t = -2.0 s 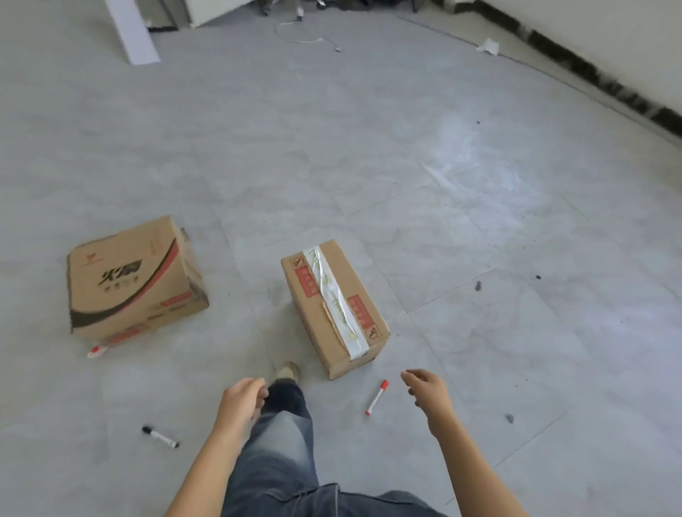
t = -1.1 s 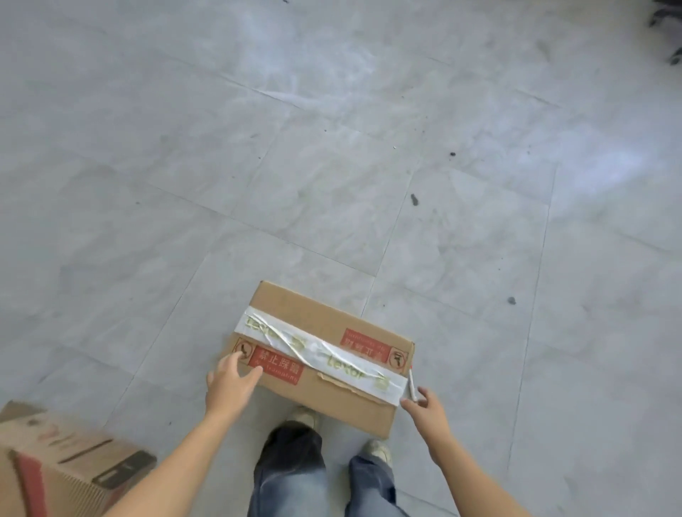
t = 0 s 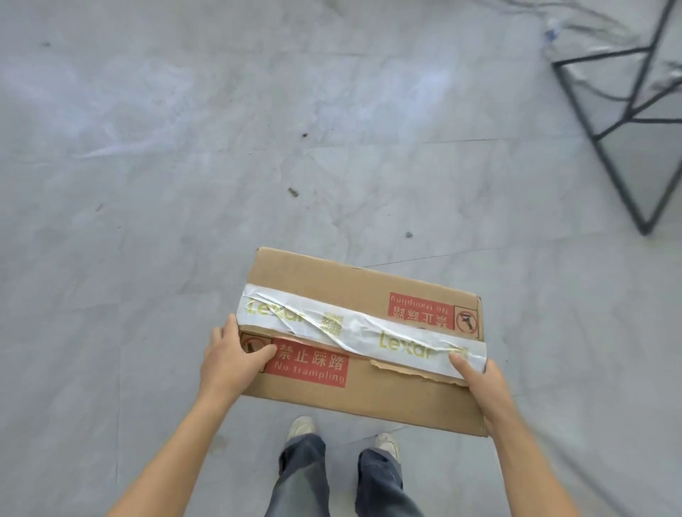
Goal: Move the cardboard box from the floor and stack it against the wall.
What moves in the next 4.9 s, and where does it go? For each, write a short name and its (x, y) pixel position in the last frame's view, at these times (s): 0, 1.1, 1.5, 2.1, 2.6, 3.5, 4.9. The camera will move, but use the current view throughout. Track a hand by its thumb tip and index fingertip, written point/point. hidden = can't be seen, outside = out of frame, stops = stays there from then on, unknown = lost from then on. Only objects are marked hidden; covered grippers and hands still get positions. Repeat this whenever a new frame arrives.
cardboard box with white Lexar tape: (360, 341) outside outside outside outside outside outside
left hand: (275, 344)/(245, 321) outside outside outside outside outside outside
right hand: (449, 353)/(452, 350) outside outside outside outside outside outside

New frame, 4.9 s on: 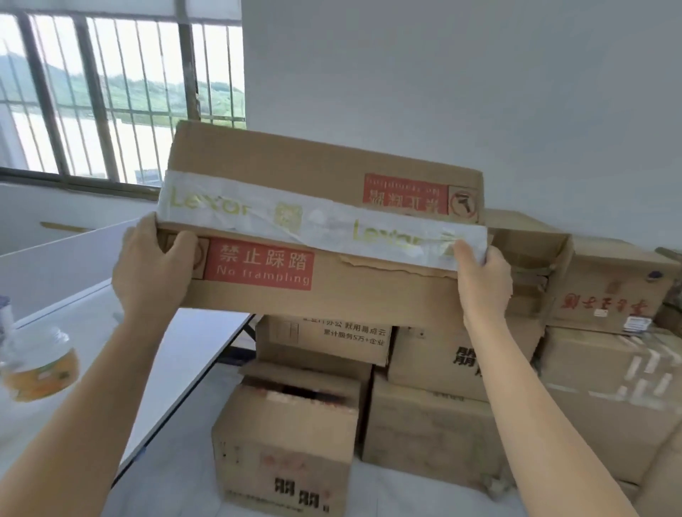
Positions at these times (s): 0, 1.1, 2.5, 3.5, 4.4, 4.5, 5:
cardboard box with white Lexar tape: (322, 226) (359, 177) (374, 197) hidden hidden hidden hidden
left hand: (179, 235)/(165, 220) (310, 188)/(302, 181) (319, 236)/(302, 228) outside unknown
right hand: (457, 238)/(460, 250) (412, 186)/(421, 185) (373, 238)/(374, 228) (337, 498)/(322, 500) unknown

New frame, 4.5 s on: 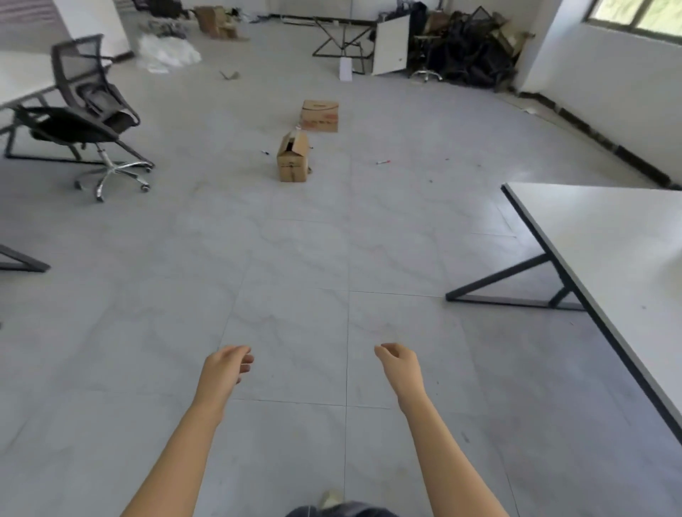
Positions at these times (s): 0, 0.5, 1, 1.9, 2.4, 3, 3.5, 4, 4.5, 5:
narrow open cardboard box: (293, 157) (293, 157) (293, 157) (293, 157) (293, 157) (293, 157) (293, 157) (293, 157) (296, 153) (285, 132)
left hand: (245, 348)/(251, 353) (249, 279)/(253, 282) (282, 193)/(285, 193) (292, 131)/(295, 134) (291, 108)/(294, 107) (289, 89)/(290, 92) (277, 83)/(277, 87) (282, 133)/(279, 137) (286, 147)/(282, 148) (269, 112)/(269, 115)
right hand: (378, 348)/(376, 349) (337, 274)/(339, 279) (344, 201)/(348, 206) (341, 133)/(342, 139) (328, 112)/(330, 117) (316, 93)/(317, 97) (304, 91)/(307, 96) (297, 131)/(301, 134) (298, 145)/(302, 145) (292, 112)/(292, 115)

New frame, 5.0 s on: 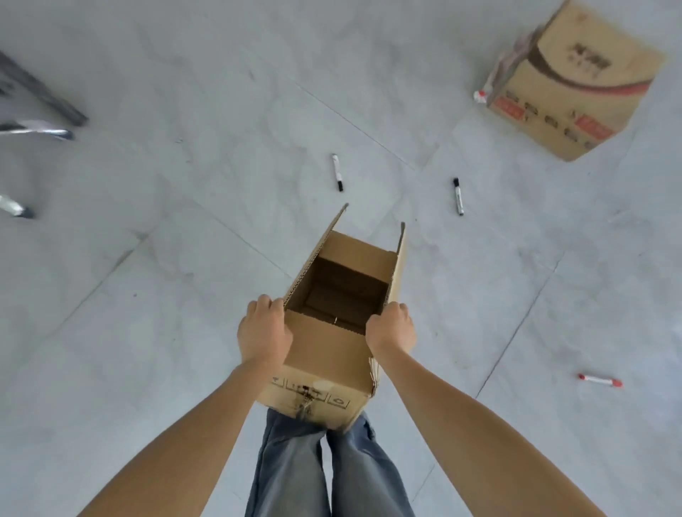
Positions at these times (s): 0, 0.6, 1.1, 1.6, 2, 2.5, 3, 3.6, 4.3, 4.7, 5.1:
narrow open cardboard box: (335, 320) outside hidden hidden hidden hidden hidden hidden hidden hidden hidden
right hand: (383, 315)/(385, 309) outside unknown

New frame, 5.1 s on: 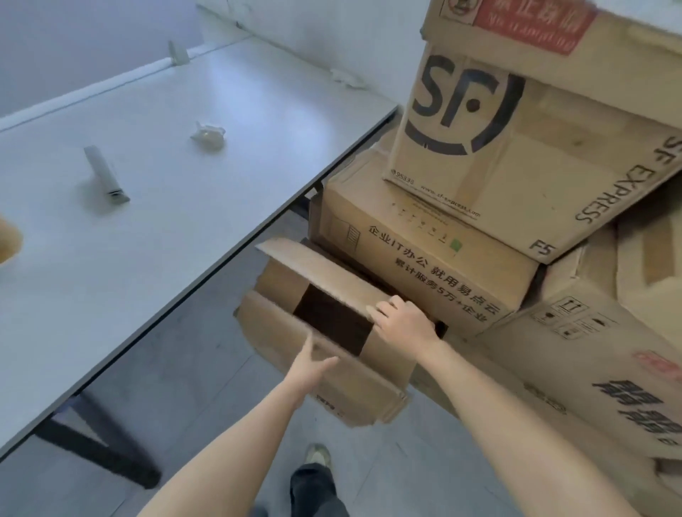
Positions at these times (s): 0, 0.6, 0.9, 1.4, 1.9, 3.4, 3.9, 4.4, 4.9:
narrow open cardboard box: (328, 328) (345, 299) (339, 301) (339, 301) hidden hidden hidden hidden hidden
left hand: (336, 356)/(306, 329) (321, 337)/(311, 313) (321, 332)/(320, 323) (390, 422)/(385, 429) outside unknown
right hand: (380, 328)/(374, 321) (400, 316)/(412, 306) (420, 370)/(435, 368) outside unknown

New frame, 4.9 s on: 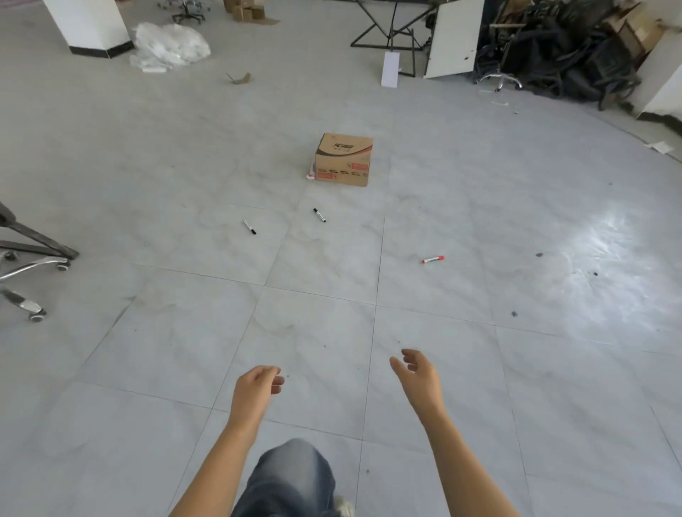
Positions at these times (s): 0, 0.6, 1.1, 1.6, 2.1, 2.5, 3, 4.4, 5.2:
cardboard box with red and black swoosh: (343, 159) (343, 159) (343, 159) (343, 159) (343, 159) (343, 159) (342, 159) (453, 63) (400, 109)
left hand: (274, 370)/(284, 375) (314, 198)/(319, 197) (340, 143)/(344, 142) (326, 118)/(329, 121) (325, 88)/(327, 89) (331, 95)/(331, 99) (328, 140)/(318, 141) (440, 42)/(445, 40) (445, 62)/(479, 89)
right hand: (393, 359)/(400, 350) (393, 210)/(398, 213) (400, 145)/(402, 150) (378, 117)/(380, 121) (369, 94)/(373, 100) (369, 107)/(372, 112) (365, 146)/(371, 150) (437, 43)/(447, 49) (322, 68)/(297, 74)

